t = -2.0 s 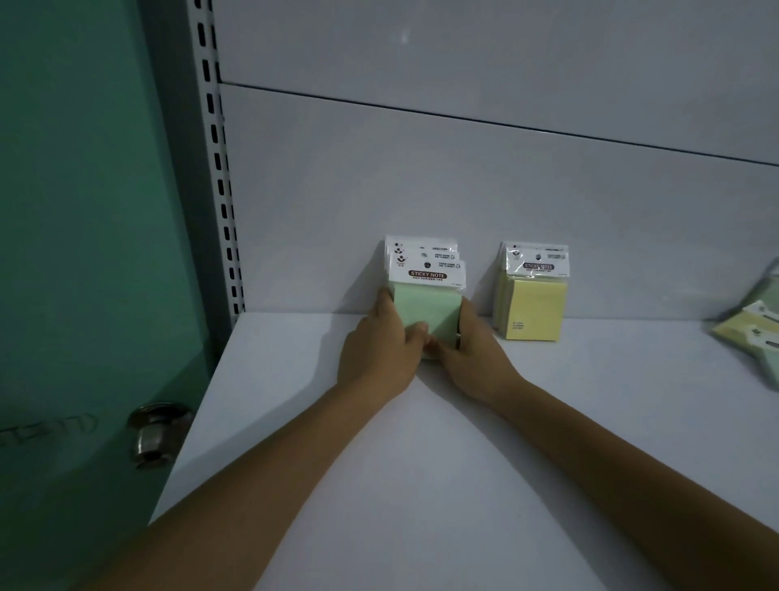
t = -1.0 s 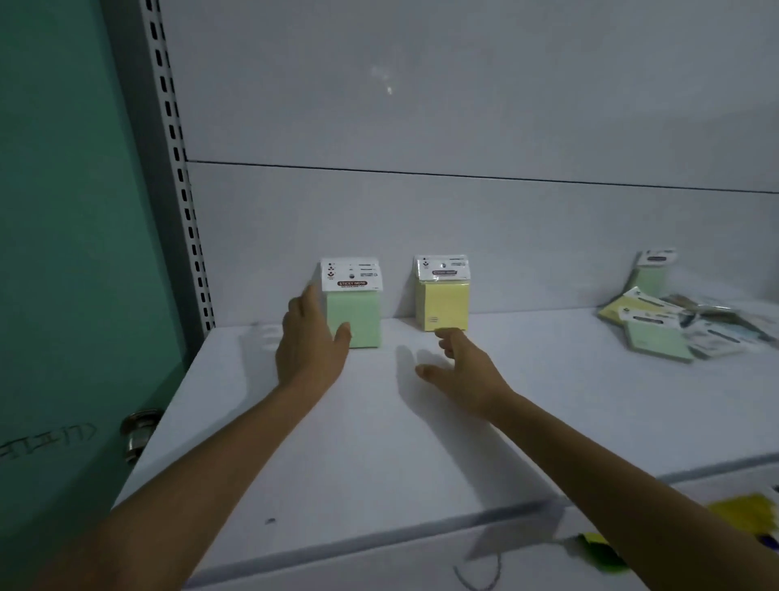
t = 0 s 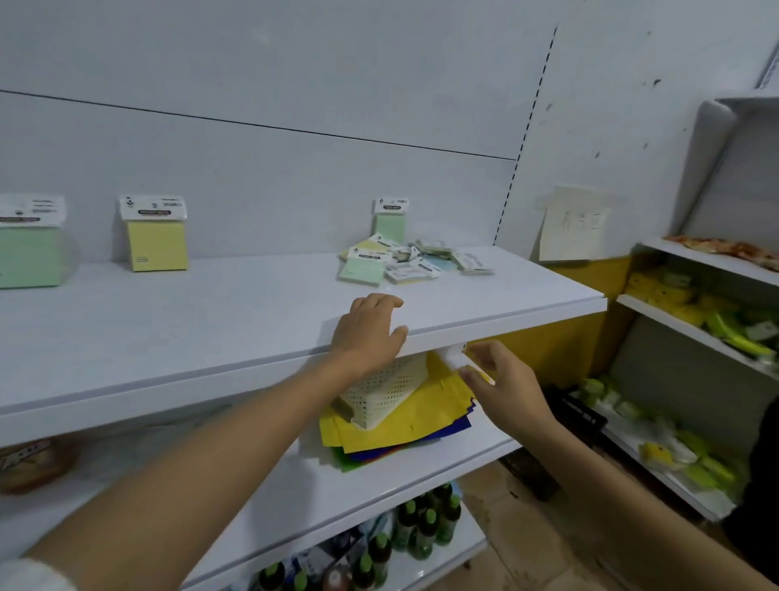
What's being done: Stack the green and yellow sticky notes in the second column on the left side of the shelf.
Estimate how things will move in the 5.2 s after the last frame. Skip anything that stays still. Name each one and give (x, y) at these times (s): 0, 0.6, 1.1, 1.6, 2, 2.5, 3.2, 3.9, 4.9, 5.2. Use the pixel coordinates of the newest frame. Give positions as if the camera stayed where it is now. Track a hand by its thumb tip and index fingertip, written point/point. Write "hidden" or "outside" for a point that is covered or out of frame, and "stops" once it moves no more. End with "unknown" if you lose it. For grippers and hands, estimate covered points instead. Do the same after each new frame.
green sticky note pack: (364, 267) (364, 262) (353, 251) (369, 231) (384, 241) (345, 276) (14, 373) (43, 277) (25, 252) (29, 254)
yellow sticky note pack: (411, 273) (411, 273) (408, 258) (397, 221) (415, 238) (376, 268) (186, 306) (153, 255) (158, 242) (158, 241)
left hand: (405, 323)/(399, 297) (373, 264)/(338, 239) (361, 252)/(351, 244) (389, 226)/(383, 221) (396, 241)/(390, 232) (346, 292)/(344, 283) outside (22, 295)/(16, 287) (11, 263)/outside (32, 270)/(0, 242)
right hand: (460, 362)/(468, 344) (425, 255)/(425, 255) (402, 237)/(412, 249) (399, 239)/(397, 243) (417, 239)/(407, 233) (376, 276)/(360, 268) (178, 297)/(175, 291) (149, 249)/(156, 245) (129, 241)/(173, 227) (118, 257)/(174, 233)

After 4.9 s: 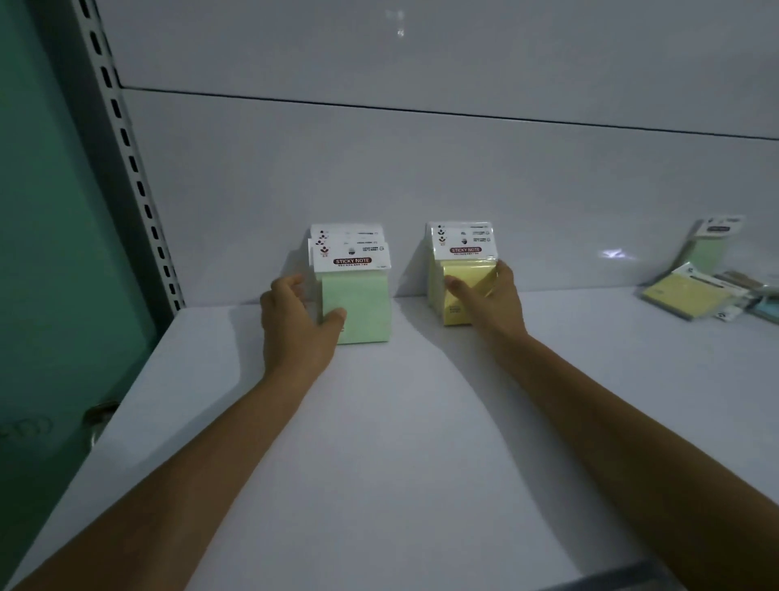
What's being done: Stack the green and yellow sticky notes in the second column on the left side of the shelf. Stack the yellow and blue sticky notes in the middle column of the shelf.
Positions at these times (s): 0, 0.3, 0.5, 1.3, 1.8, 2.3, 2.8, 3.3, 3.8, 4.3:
yellow sticky note pack: (690, 294) (690, 294) (690, 294) (690, 294) (690, 294) (690, 294) (729, 300) (703, 293) (766, 322) outside
blue sticky note pack: (767, 310) (767, 310) (767, 310) (767, 310) (767, 310) (767, 310) (771, 315) (750, 335) outside outside
left hand: (342, 309)/(299, 276) (358, 315)/(322, 279) (355, 314)/(317, 276) (615, 367)/(530, 299) outside outside (737, 292)/(700, 281) (731, 292)/(690, 283) outside/(776, 310) outside
right hand: (446, 283)/(480, 262) (430, 300)/(477, 268) (431, 297)/(478, 264) (767, 439)/(774, 391) outside outside outside outside outside outside

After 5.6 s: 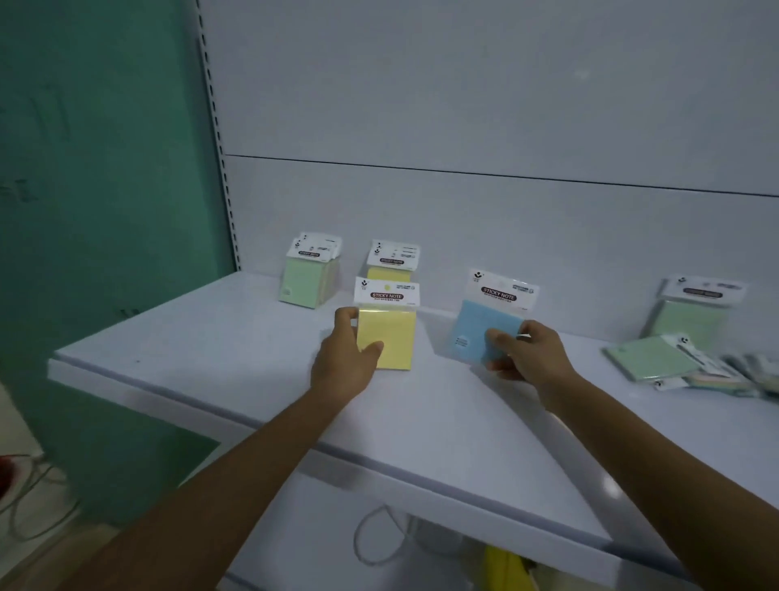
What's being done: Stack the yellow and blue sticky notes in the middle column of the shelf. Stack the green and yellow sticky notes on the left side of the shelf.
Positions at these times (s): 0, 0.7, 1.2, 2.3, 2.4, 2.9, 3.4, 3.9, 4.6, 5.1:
yellow sticky note pack: (386, 327) (393, 287) (396, 289) (402, 291) (403, 289) (402, 291) (399, 283) stops
blue sticky note pack: (492, 320) (489, 302) (488, 293) (482, 289) stops
green sticky note pack: (658, 358) (658, 358) (658, 358) (658, 358) (658, 358) (658, 358) (658, 358) (658, 358) (658, 358) (676, 351)
yellow sticky note pack: outside outside outside outside outside outside outside outside outside (757, 387)
left hand: (379, 342)/(360, 317) (381, 306)/(368, 275) (376, 303)/(371, 285) (395, 311)/(383, 276) (395, 310)/(383, 275) (397, 306)/(376, 272) (404, 308)/(403, 306) (425, 308)/(426, 308) (749, 398)/(720, 365) (734, 375)/(721, 375)
right hand: (490, 333)/(498, 334) (492, 313)/(506, 305) (483, 302)/(515, 298) (399, 311)/(409, 292) (400, 311)/(409, 295) (398, 313)/(413, 293) (401, 311)/(411, 294) (427, 330)/(444, 304) outside outside

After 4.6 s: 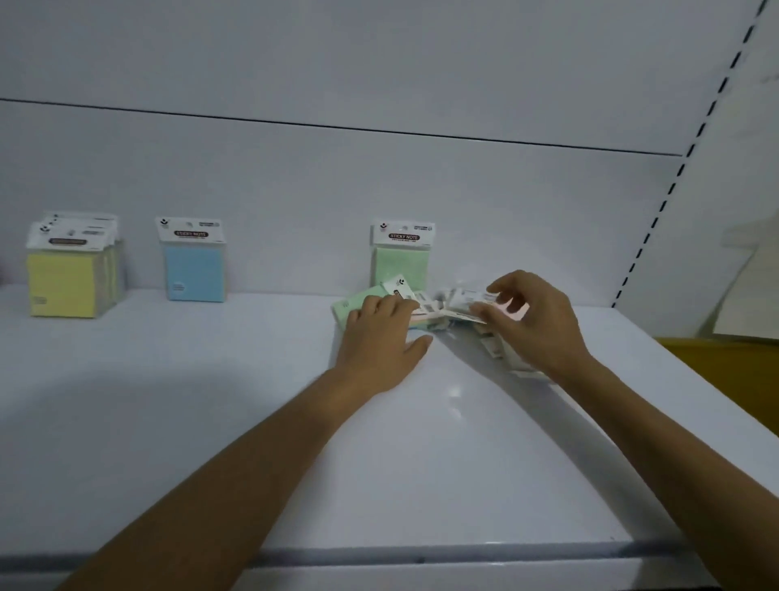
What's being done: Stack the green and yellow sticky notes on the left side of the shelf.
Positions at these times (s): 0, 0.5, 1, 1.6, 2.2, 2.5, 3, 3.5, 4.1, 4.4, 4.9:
green sticky note pack: (369, 303) (379, 298) (381, 307) (364, 295) (276, 315) (170, 336) (14, 359) outside outside outside outside
yellow sticky note pack: (475, 305) (471, 306) (489, 285) (434, 314) (376, 315) (293, 303) (159, 298) (75, 284) (63, 278) (65, 278) (58, 278)
left hand: (426, 332)/(413, 305) (409, 314)/(414, 314) (404, 319)/(356, 290) (390, 302)/(345, 284) (277, 325)/(254, 283) (142, 346)/(120, 305) outside outside outside outside outside
right hand: (476, 304)/(489, 295) (469, 324)/(457, 303) (502, 269)/(493, 267) (435, 327)/(436, 304) (384, 320)/(390, 309) (300, 313)/(290, 297) (172, 321)/(163, 299) (82, 294)/(93, 280) (66, 285)/(100, 287) (64, 282)/(111, 285) outside

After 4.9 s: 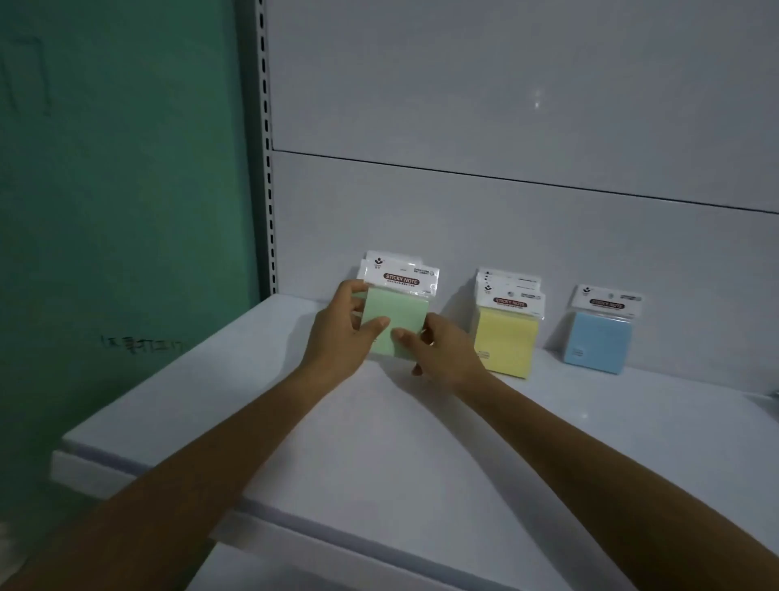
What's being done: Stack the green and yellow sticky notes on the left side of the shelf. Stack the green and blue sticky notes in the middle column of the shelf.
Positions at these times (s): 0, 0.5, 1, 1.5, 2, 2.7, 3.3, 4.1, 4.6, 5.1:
green sticky note pack: (397, 310) (381, 307) stops
left hand: (386, 316)/(370, 285) (376, 333)/(362, 313) (371, 327)/(359, 310) (370, 327)/(358, 310) (408, 326)/(395, 286) (720, 408)/(707, 362) outside outside outside outside
right hand: (395, 324)/(405, 326) (384, 335)/(405, 318) (383, 338)/(395, 306) (372, 341)/(400, 306) (428, 357)/(441, 329) (720, 408)/(716, 379) outside outside outside outside

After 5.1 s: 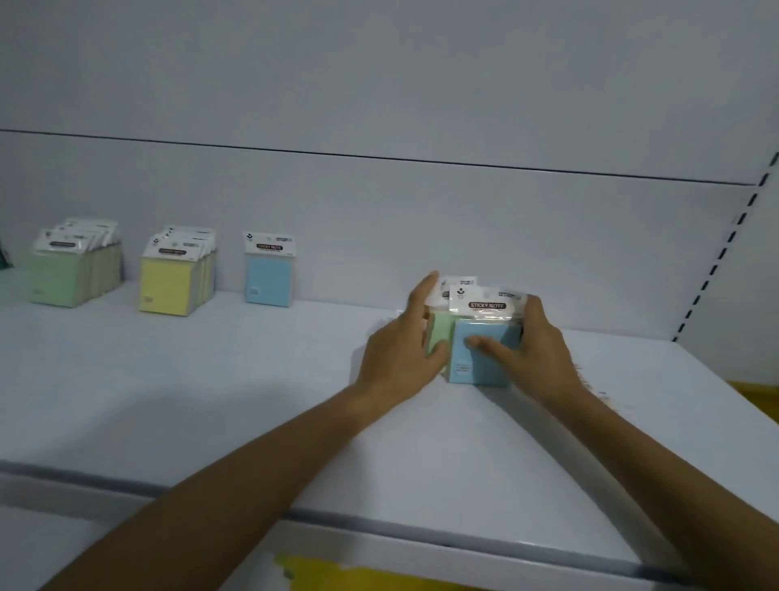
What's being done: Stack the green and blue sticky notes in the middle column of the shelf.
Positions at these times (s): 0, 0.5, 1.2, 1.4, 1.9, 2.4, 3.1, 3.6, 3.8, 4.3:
green sticky note pack: (443, 323) (273, 293) (53, 261) (49, 258) (69, 269) (68, 272) (60, 274) stops
blue sticky note pack: (483, 339) (321, 315) (103, 281) (86, 301) (86, 308) (89, 305) (221, 303) (279, 286) (279, 277) (282, 274)
left hand: (446, 340)/(433, 271) (266, 303)/(260, 292) (28, 265)/(35, 258) (17, 268)/(14, 262) (33, 270)/(32, 262) (50, 264)/(42, 255) (178, 319)/(190, 276) (265, 304)/(229, 255) (272, 310)/(245, 261) (273, 311)/(251, 253)
right hand: (466, 334)/(501, 302) (304, 301)/(338, 298) (57, 265)/(108, 267) (44, 291)/(81, 282) (58, 296)/(95, 293) (60, 292)/(95, 287) (221, 327)/(226, 290) (275, 302)/(291, 282) (282, 284)/(293, 263) (287, 287)/(297, 279)

